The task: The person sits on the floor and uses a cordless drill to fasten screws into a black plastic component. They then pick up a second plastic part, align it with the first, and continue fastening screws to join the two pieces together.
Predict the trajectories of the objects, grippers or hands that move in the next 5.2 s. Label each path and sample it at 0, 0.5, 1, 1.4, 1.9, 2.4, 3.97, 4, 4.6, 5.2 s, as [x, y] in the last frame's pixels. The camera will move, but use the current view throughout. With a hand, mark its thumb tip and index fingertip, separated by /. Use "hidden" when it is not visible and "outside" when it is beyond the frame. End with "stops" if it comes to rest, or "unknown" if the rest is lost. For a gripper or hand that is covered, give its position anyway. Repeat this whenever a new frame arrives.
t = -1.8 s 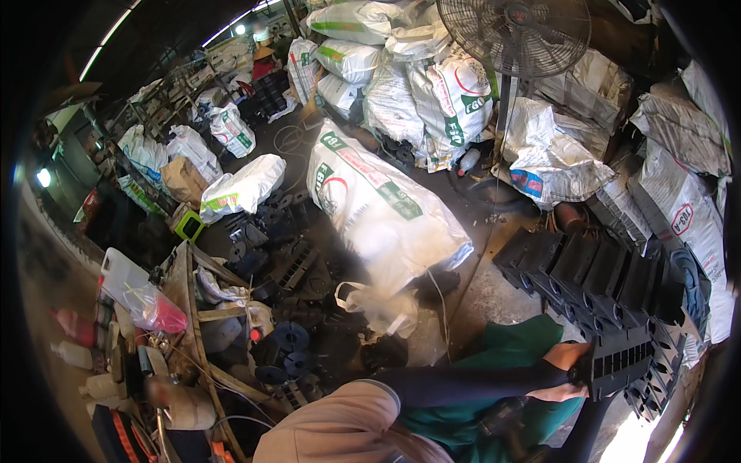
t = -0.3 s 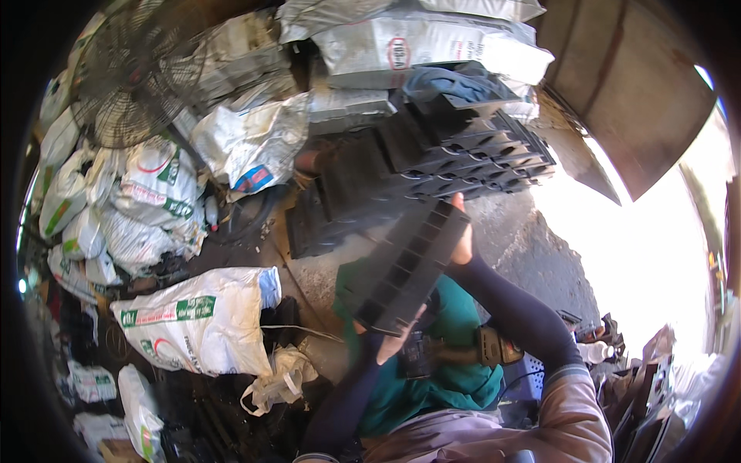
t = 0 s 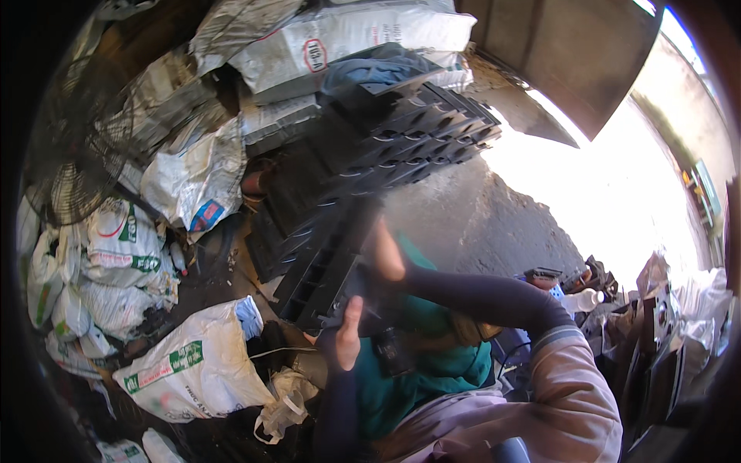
black triangular plastic housing: [330, 269] [332, 275] [342, 264] [367, 276] [350, 284] [320, 305] [350, 248] [348, 247] [347, 249] [327, 292]
left hand: [356, 303]/[331, 284] [364, 305]/[327, 286] [368, 309]/[356, 290] [363, 314]/[356, 297] [345, 334]/[342, 319] [325, 348]/[309, 332] [344, 306]/[318, 284] [341, 304]/[316, 282] [350, 317]/[337, 296] [325, 351]/[299, 320]
right hand: [379, 211]/[352, 213] [385, 219]/[354, 226] [376, 216]/[354, 218] [389, 193]/[377, 212] [382, 197]/[355, 215] [365, 211]/[333, 238] [389, 196]/[365, 200] [389, 195]/[366, 198] [401, 178]/[381, 182] [385, 190]/[340, 206]

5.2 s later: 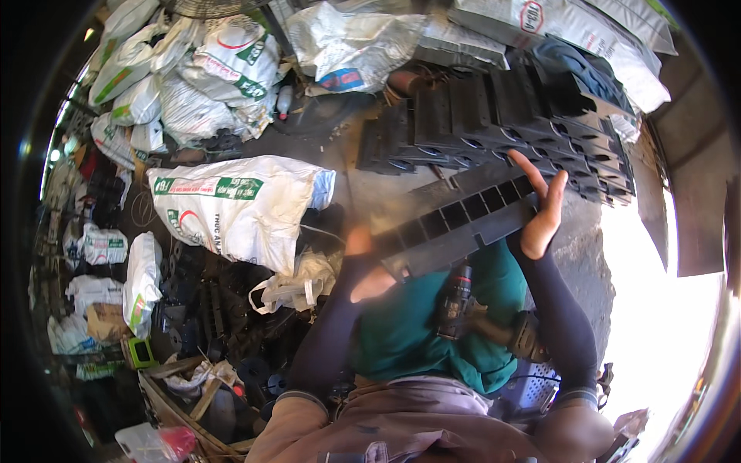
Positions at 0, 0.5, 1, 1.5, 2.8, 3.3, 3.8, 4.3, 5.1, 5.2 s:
black triangular plastic housing: [454, 218] [447, 217] [448, 228] [449, 223] [457, 210] [490, 227] [496, 224] [487, 219] stops
left hand: [408, 268]/[401, 224] [403, 262]/[394, 215] [411, 269]/[406, 238] [409, 262]/[414, 251] [406, 180]/[419, 179] [451, 218]/[428, 206] [344, 283]/[341, 281] [320, 290]/[316, 293] [336, 292]/[332, 298] [337, 291]/[333, 297]
right hand: [566, 175]/[514, 155] [560, 174]/[507, 155] [568, 182]/[508, 157] [559, 178]/[499, 157] [500, 211]/[500, 197] [520, 232]/[515, 245] [528, 251]/[538, 243] [510, 280]/[520, 260] [440, 269]/[446, 248] [437, 257]/[442, 236]

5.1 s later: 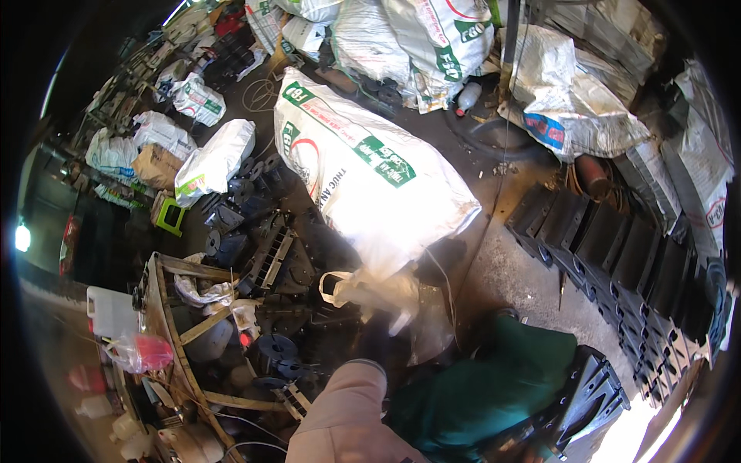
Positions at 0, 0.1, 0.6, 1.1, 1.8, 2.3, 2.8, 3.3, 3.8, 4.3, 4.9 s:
black triangular plastic housing: [591, 396] [591, 396] [591, 396] [591, 396] [591, 396] [591, 396] [591, 396] [580, 396] [574, 409] [586, 409] [585, 408]
left hand: [405, 321]/[397, 322] [406, 321]/[398, 322] [409, 319]/[401, 321] [412, 317]/[403, 321] [393, 315]/[395, 328] [543, 435]/[530, 442] [567, 376]/[569, 383] [566, 356]/[558, 372] [548, 365]/[552, 375] [579, 422]/[572, 432] [569, 421]/[561, 425]
right hand: [531, 408]/[549, 396] [538, 398]/[555, 384] [528, 392]/[543, 378] [524, 386]/[536, 372] [515, 446]/[527, 435] [538, 454]/[548, 443] [629, 422]/[628, 409] [628, 394]/[626, 390] [670, 418]/[669, 411] [578, 434]/[580, 419] [563, 459]/[567, 450]

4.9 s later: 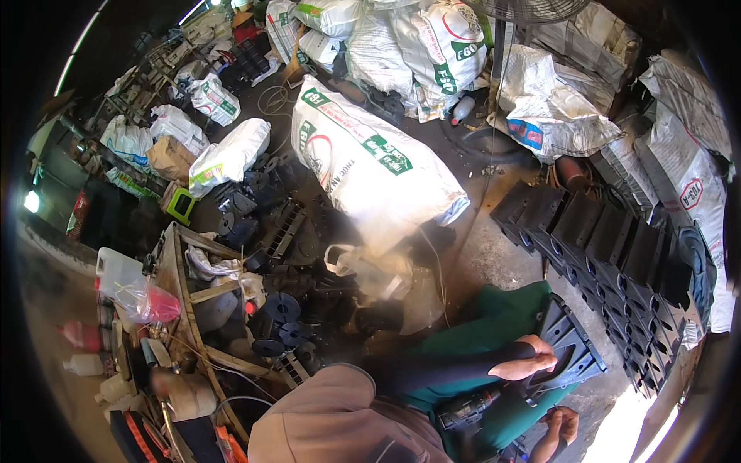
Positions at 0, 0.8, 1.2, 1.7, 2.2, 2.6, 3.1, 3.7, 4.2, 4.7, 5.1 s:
handful of small metal screws: hidden hidden hidden hidden hidden hidden hidden hidden hidden [482, 317] [520, 338]
left hand: [553, 360]/[546, 369] [563, 371]/[550, 377] [565, 371]/[567, 375] [567, 382]/[563, 382] [554, 361]/[557, 359] [553, 360]/[556, 359] [554, 362]/[557, 361] [562, 322]/[562, 360] [536, 357]/[532, 367] [494, 297]/[501, 303] [536, 322]/[536, 329]
right hand: [556, 415]/[558, 407] [581, 394]/[575, 387] [578, 385]/[576, 374] [583, 390]/[584, 387] [577, 388]/[577, 385] [577, 387]/[580, 384] [573, 382]/[574, 382] [553, 382]/[563, 370] [560, 394]/[562, 389] [558, 392]/[563, 389] [552, 393]/[558, 390]

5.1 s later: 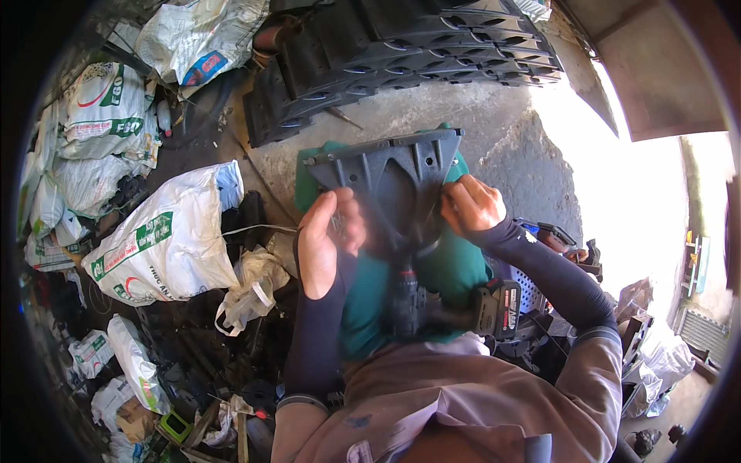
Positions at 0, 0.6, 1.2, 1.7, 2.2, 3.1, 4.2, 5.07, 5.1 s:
left hand: [328, 198]/[343, 196] [350, 182]/[365, 178] [354, 183]/[366, 179] [355, 181]/[368, 179] [359, 183]/[369, 188] [400, 282]/[405, 247] [364, 185]/[383, 188] [356, 195]/[399, 231] [358, 197]/[400, 232]
right hand: [451, 199]/[452, 194] [442, 200]/[445, 194] [446, 201]/[446, 186] [445, 197]/[445, 199] [443, 191]/[445, 194] [429, 286]/[423, 277] [430, 232]/[446, 230] [396, 233]/[383, 218] [398, 234]/[385, 220]

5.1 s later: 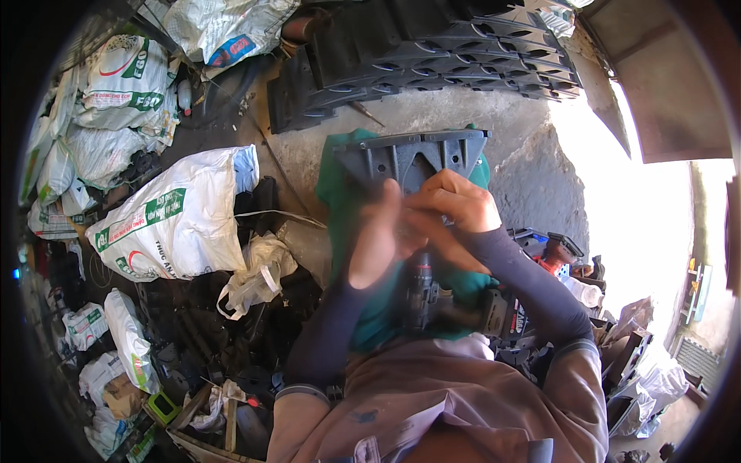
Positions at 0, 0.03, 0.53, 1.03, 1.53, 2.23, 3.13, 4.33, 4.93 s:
handful of small metal screws: hidden hidden [390, 189] [386, 182] [382, 191] [377, 204] hidden hidden hidden
left hand: [385, 176]/[423, 217] [387, 178]/[423, 218] [390, 184]/[405, 170] [389, 179]/[400, 163] [383, 189]/[396, 176] [366, 204]/[385, 168] [367, 203]/[376, 189] [370, 184]/[374, 168] [363, 182]/[368, 167]
right hand: [420, 217]/[410, 202] [422, 219]/[412, 204] [438, 222]/[440, 221] [426, 221]/[436, 217] [414, 220]/[409, 208] [446, 192]/[446, 187] [444, 192]/[443, 191] [387, 217]/[390, 205] [430, 195]/[428, 189]

